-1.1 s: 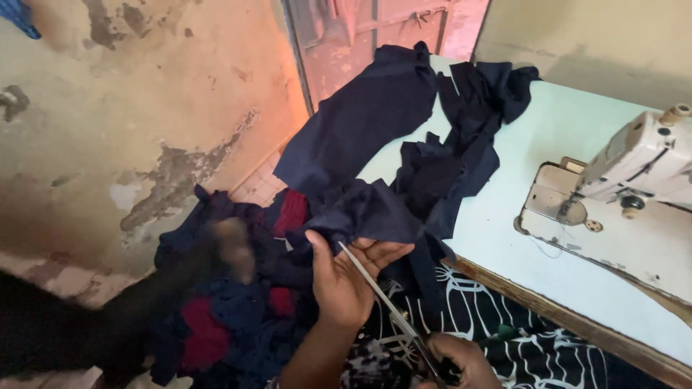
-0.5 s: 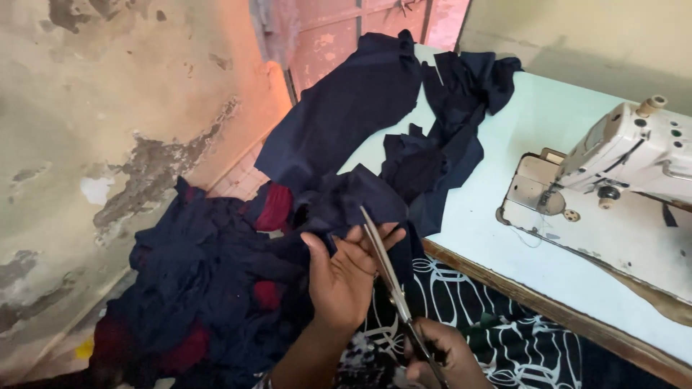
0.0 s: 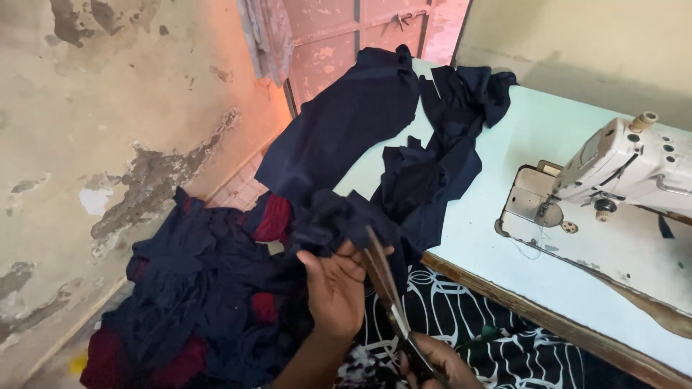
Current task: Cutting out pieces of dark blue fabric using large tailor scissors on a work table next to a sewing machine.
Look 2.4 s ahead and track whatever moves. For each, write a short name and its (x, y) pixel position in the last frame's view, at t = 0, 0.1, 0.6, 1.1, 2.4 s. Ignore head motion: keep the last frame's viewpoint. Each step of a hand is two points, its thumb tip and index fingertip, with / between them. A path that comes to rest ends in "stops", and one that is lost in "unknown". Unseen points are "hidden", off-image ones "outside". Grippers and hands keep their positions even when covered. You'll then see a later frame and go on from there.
large tailor scissors: (398, 316) (401, 314) (364, 328) (368, 323) (399, 311)
long crumpled strip of dark blue fabric: (402, 194) (404, 197) (396, 213) (399, 205) (381, 186)
left hand: (302, 256)/(366, 225) (312, 261)/(364, 262) (346, 282)/(352, 288) (320, 232)/(349, 224) (330, 231)/(387, 211)
right hand: (428, 372)/(402, 370) (416, 363)/(405, 367) (374, 385)/(411, 373) (380, 388)/(413, 372) (398, 365)/(422, 371)

